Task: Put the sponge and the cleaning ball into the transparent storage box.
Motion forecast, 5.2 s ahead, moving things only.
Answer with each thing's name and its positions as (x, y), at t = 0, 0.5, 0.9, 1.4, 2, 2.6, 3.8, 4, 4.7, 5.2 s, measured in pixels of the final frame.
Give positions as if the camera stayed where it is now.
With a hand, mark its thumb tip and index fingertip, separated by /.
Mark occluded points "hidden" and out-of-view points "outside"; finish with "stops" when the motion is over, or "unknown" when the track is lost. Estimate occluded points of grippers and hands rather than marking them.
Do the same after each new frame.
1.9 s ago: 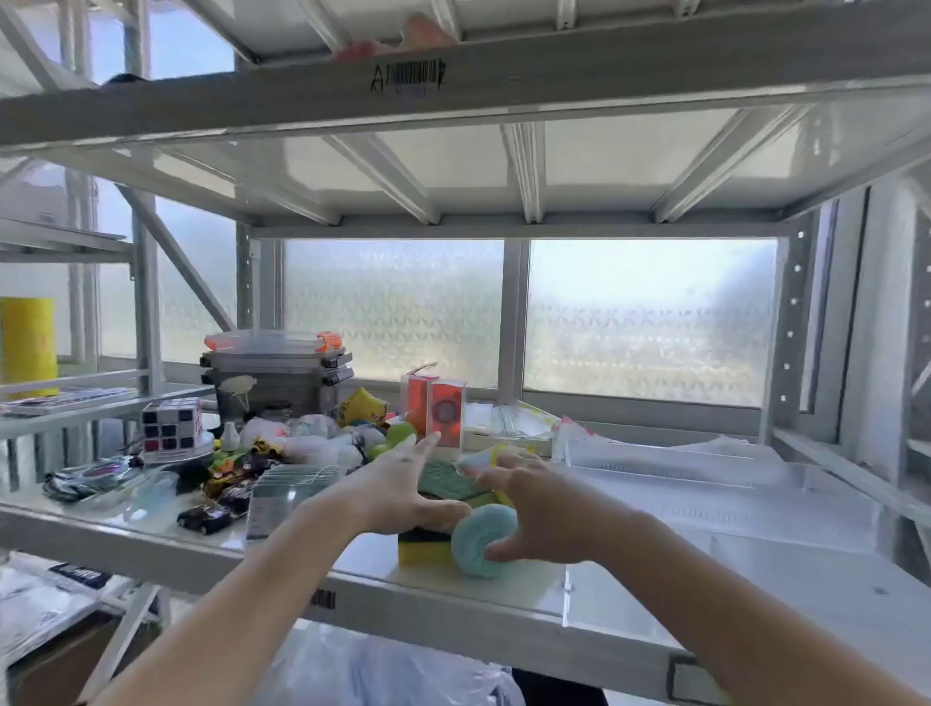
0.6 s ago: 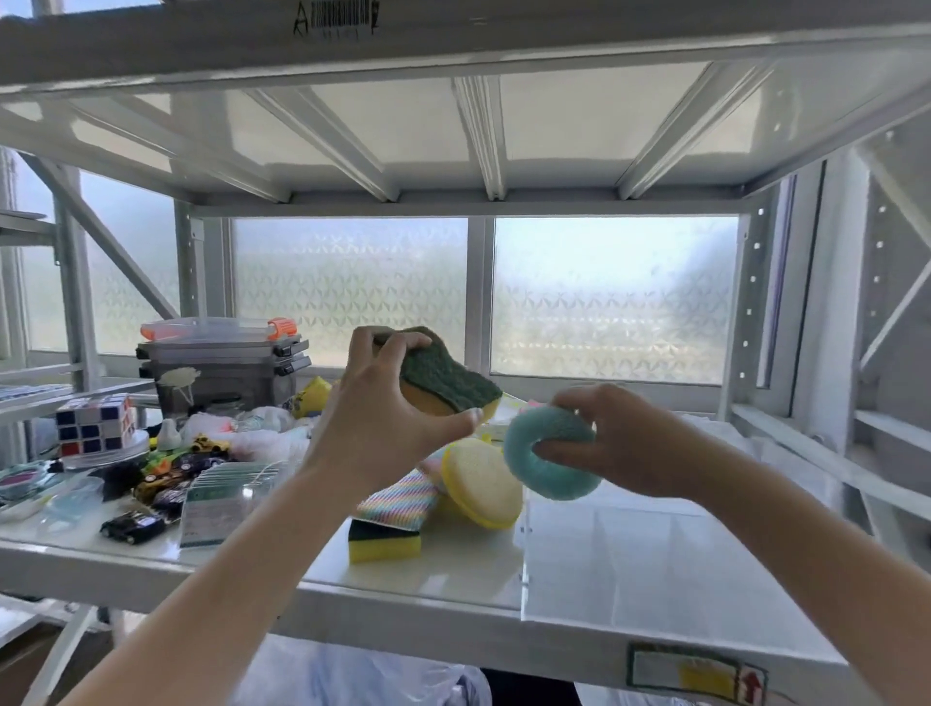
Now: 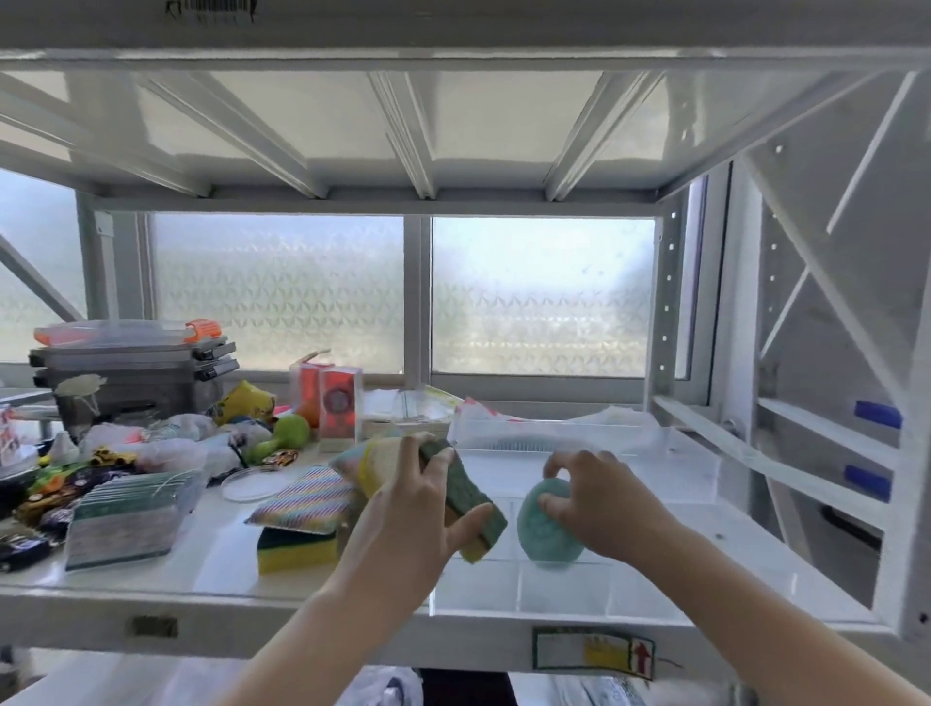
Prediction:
wavy green and yellow sponge: (465, 502) (475, 532) (476, 539) (460, 531) stops
teal cleaning ball: (551, 523) (546, 549) (549, 561) (557, 554) stops
rainbow striped sponge: (307, 501) (307, 501) (307, 501) (307, 501) (310, 491) (236, 442) (269, 379) (364, 377) (523, 432) (521, 448)
round silver and yellow sponge: (380, 464) (380, 464) (380, 464) (380, 464) (375, 483) (370, 414) (402, 387) (497, 365) (731, 489) (711, 532)
left hand: (504, 504)/(457, 431) (505, 513)/(466, 452) (505, 515)/(464, 446) (339, 455)/(296, 397) (343, 520)/(295, 460) (273, 483)/(220, 415) (289, 436)/(261, 352) (379, 408)/(352, 342) (471, 427)/(509, 405) (482, 441)/(499, 418)
right hand: (540, 484)/(541, 464) (540, 501)/(553, 497) (524, 511)/(534, 501) (378, 432)/(389, 380) (371, 520)/(374, 437) (384, 403)/(374, 395) (405, 360)/(397, 346) (491, 344)/(478, 312) (690, 441)/(704, 425) (676, 485)/(695, 479)

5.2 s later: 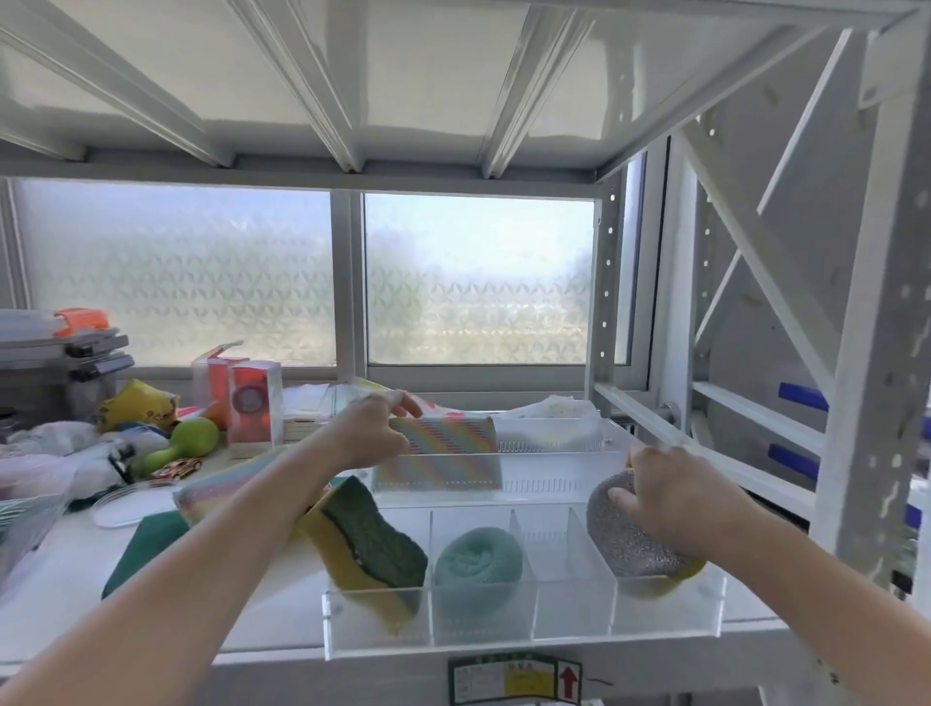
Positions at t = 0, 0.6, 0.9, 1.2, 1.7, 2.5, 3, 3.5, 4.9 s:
rainbow striped sponge: (439, 453) (447, 474) stops
rainbow striped sponge: (218, 491) (218, 491) (218, 491) (218, 491) (215, 494) (420, 390) (438, 440) (449, 447) (449, 447)
rectangular green and yellow sponge: (145, 550) (145, 550) (145, 550) (145, 550) (133, 542) (168, 419) (166, 430) (203, 436) (572, 440)
left hand: (403, 443)/(424, 416) (329, 418)/(338, 386) (221, 463)/(197, 407) (238, 552)/(151, 471) (204, 558)/(126, 465) (211, 465)/(157, 376) (220, 482)/(175, 381) (236, 483)/(189, 387) (550, 446)/(559, 417)
right hand: (608, 484)/(628, 475) (547, 425)/(568, 406) (330, 394)/(360, 372) (229, 520)/(218, 427) (240, 529)/(214, 454) (375, 433)/(405, 361) (387, 449)/(409, 421) (404, 438)/(415, 404) (663, 429)/(664, 393)

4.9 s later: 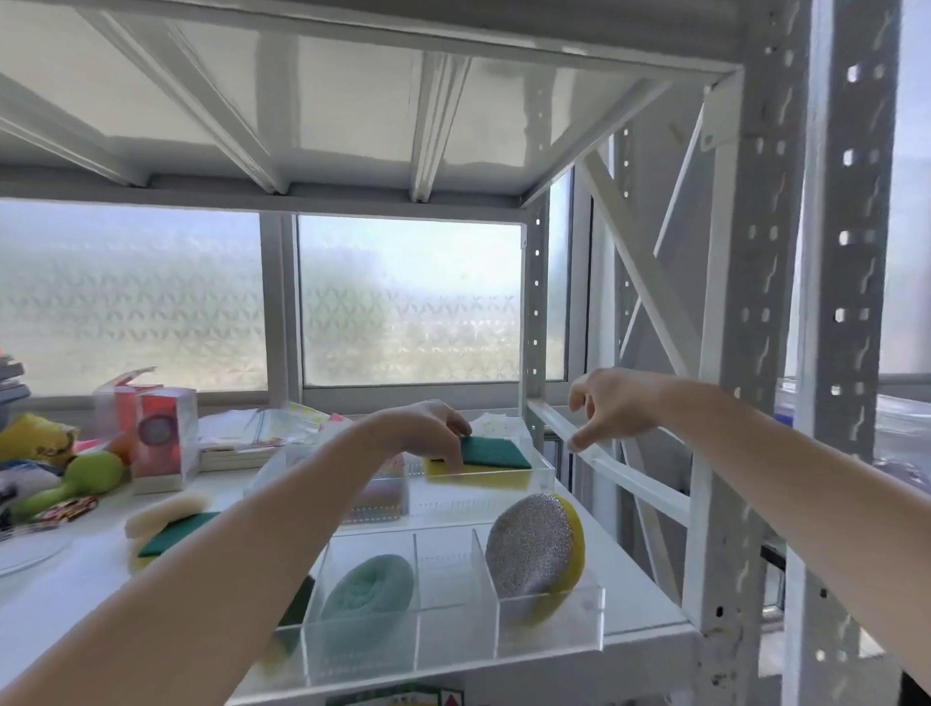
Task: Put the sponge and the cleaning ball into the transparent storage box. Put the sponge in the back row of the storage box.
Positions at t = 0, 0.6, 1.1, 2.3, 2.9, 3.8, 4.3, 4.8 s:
rectangular green and yellow sponge: (480, 460) (482, 486) stops
rectangular green and yellow sponge: (175, 537) (175, 537) (175, 537) (150, 420) (463, 411) (473, 455) stops
beige cleaning ball: (164, 515) (164, 515) (164, 515) (52, 400) (384, 433) (464, 556) (481, 560) (465, 564)
left hand: (456, 468)/(472, 438) (449, 446)/(459, 432) (171, 491)/(182, 449) (47, 403)/(32, 405) (379, 442)/(388, 412) (446, 556)/(458, 551) (490, 555)/(473, 542) (472, 534)/(480, 508)
right hand: (561, 446)/(568, 410) (543, 452)/(550, 415) (361, 430)/(376, 392) (181, 445)/(198, 396) (470, 435)/(469, 386) (494, 468)/(463, 432) stops

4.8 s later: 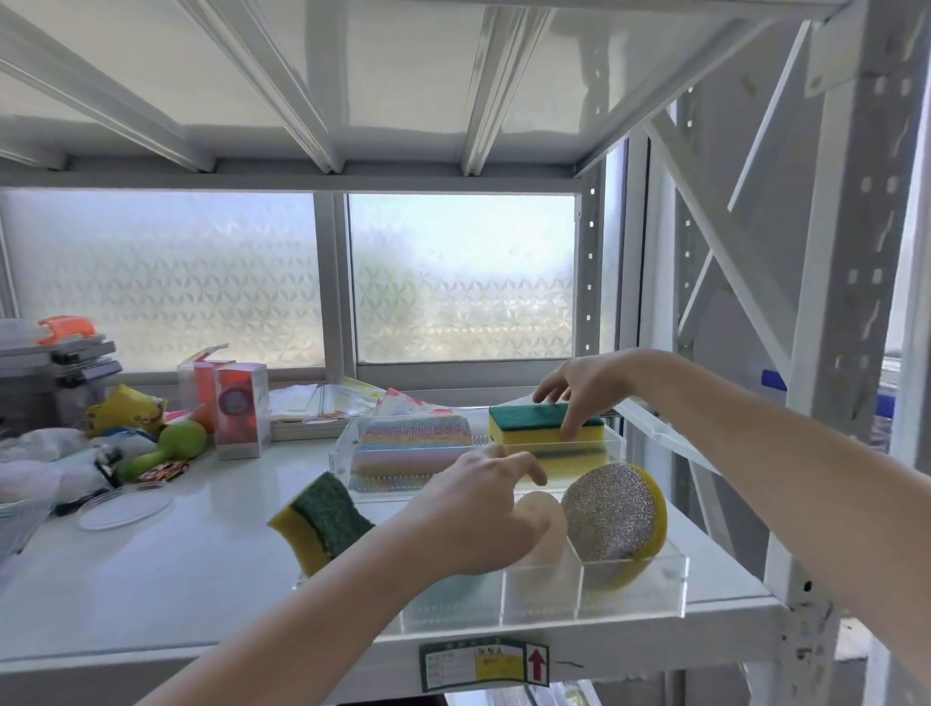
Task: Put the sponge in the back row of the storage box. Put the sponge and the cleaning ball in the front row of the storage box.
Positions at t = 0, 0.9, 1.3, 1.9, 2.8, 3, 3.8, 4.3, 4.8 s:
rectangular green and yellow sponge: (553, 460) (551, 463) (554, 460) (538, 419) (540, 416) (542, 448) (556, 447) (535, 453) (535, 453)
rectangular green and yellow sponge: (545, 425) (555, 426) (560, 424) (560, 385) (535, 375) (543, 405) (565, 405) (543, 405) (543, 405)
left hand: (553, 499)/(556, 475) (520, 413)/(510, 429) (527, 405)/(488, 396) (555, 377)/(495, 308) (500, 402)/(482, 338) (514, 420)/(517, 360) (537, 424)/(541, 397) (425, 387)/(434, 383) (378, 448)/(388, 412)
right hand: (557, 438)/(530, 402) (548, 406)/(569, 413) (549, 402)/(567, 409) (550, 328)/(562, 372) (550, 407)/(526, 376) (553, 439)/(520, 403) (580, 435)/(542, 402) (483, 380)/(483, 360) (419, 412)/(434, 400)

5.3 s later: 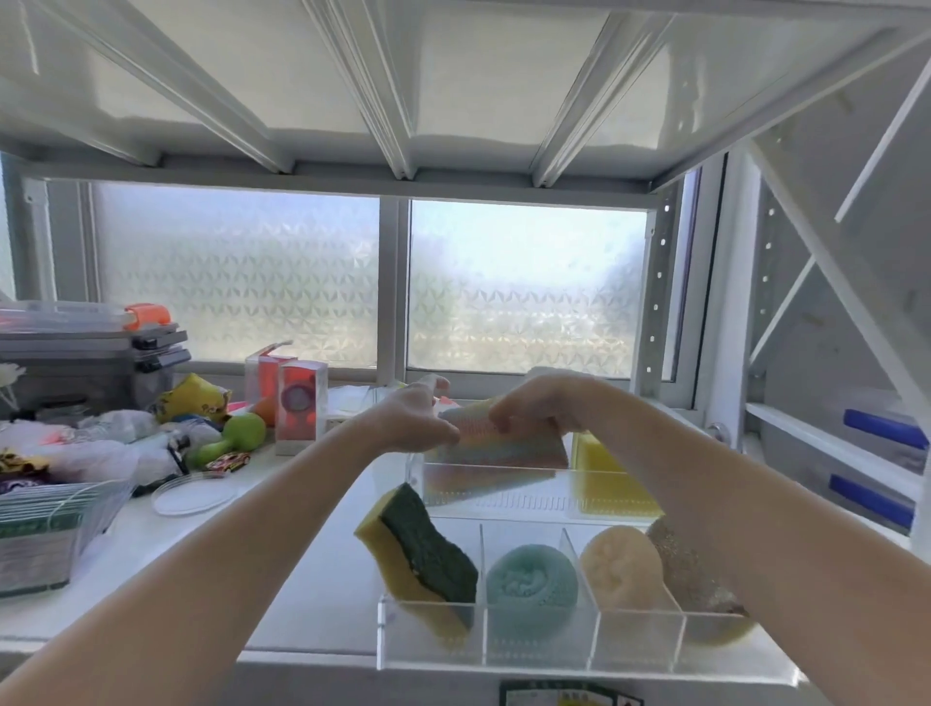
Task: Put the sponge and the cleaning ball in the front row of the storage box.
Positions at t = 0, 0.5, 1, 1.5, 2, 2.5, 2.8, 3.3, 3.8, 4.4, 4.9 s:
round silver and yellow sponge: (695, 582) (695, 582) (695, 582) (695, 582) (695, 582) (695, 582) (695, 582) (695, 582) (844, 627) (808, 619) (811, 657)
left hand: (457, 441)/(453, 387) (456, 423)/(472, 389) (464, 417)/(483, 408) (464, 424)/(467, 425) (470, 428)/(471, 420) (462, 434)/(470, 431) (483, 414)/(478, 381) (637, 497)/(635, 439) (675, 588)/(662, 532) (683, 600)/(658, 544) (462, 511)/(436, 459)
right hand: (497, 431)/(502, 425) (493, 428)/(501, 417) (502, 421)/(514, 428) (499, 427)/(517, 434) (505, 417)/(507, 428) (497, 433)/(504, 433) (516, 428)/(518, 399) (671, 484)/(652, 416) (714, 572)/(701, 513) (715, 573)/(709, 527) (531, 576)/(518, 513)

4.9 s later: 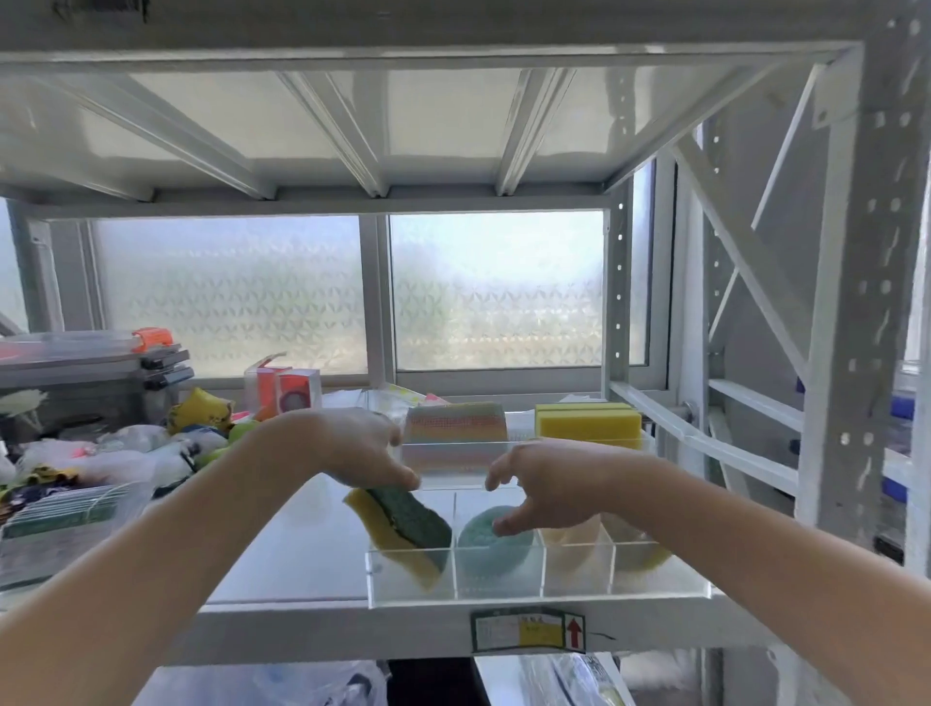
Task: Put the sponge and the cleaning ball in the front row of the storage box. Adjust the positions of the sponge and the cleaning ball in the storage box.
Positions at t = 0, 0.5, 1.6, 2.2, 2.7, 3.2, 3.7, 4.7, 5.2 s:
wavy green and yellow sponge: (403, 531) (396, 516) (424, 532) stops
round silver and yellow sponge: (637, 543) (637, 543) (637, 543) (637, 543) (637, 543) (646, 513) stops
left hand: (428, 477)/(409, 440) (431, 485)/(432, 442) (469, 541)/(482, 468) (473, 543)/(472, 448) (508, 512)/(492, 424) (633, 536)/(606, 481) (574, 449)/(560, 414) (461, 445)/(463, 412) (463, 441)/(465, 403)
right hand: (486, 524)/(480, 479) (458, 541)/(469, 509) (470, 543)/(479, 518) (480, 543)/(481, 511) (509, 504)/(505, 471) (668, 531)/(632, 459) (611, 443)/(600, 393) (583, 435)/(562, 403) (575, 428)/(559, 400)

